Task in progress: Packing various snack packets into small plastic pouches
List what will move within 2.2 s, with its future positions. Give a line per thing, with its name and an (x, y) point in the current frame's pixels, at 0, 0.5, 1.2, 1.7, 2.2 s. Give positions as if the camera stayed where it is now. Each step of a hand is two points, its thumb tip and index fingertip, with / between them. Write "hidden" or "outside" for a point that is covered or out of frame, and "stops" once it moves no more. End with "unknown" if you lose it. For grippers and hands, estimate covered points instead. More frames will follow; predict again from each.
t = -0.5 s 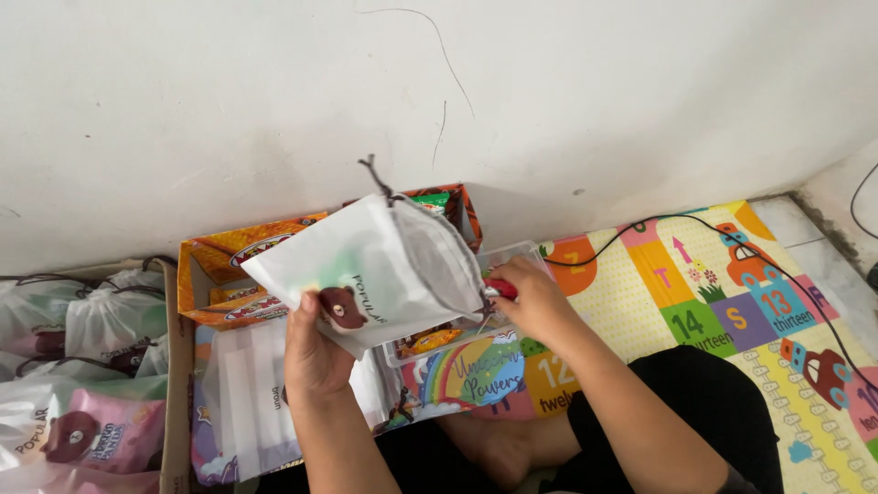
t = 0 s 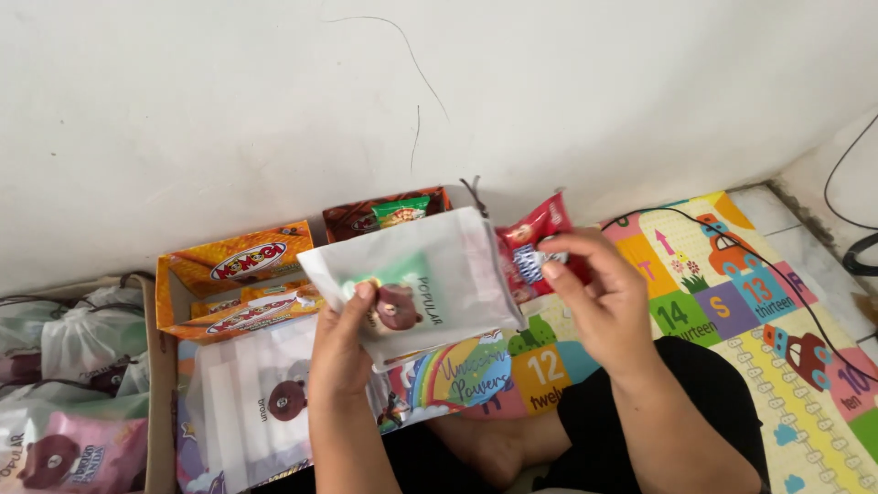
translucent drawstring pouch with bear print: (416, 284) (457, 302) (457, 300) (450, 291) (401, 283)
red snack packet: (535, 250) (441, 299) (433, 290) (420, 287) (374, 280)
left hand: (367, 282)/(369, 281) (445, 325)/(425, 277) (402, 286)/(414, 275) (449, 321)/(419, 271) (396, 313)/(348, 248)
right hand: (549, 265)/(544, 247) (513, 323)/(473, 287) (496, 291)/(475, 289) (505, 309)/(500, 300) (464, 298)/(467, 283)

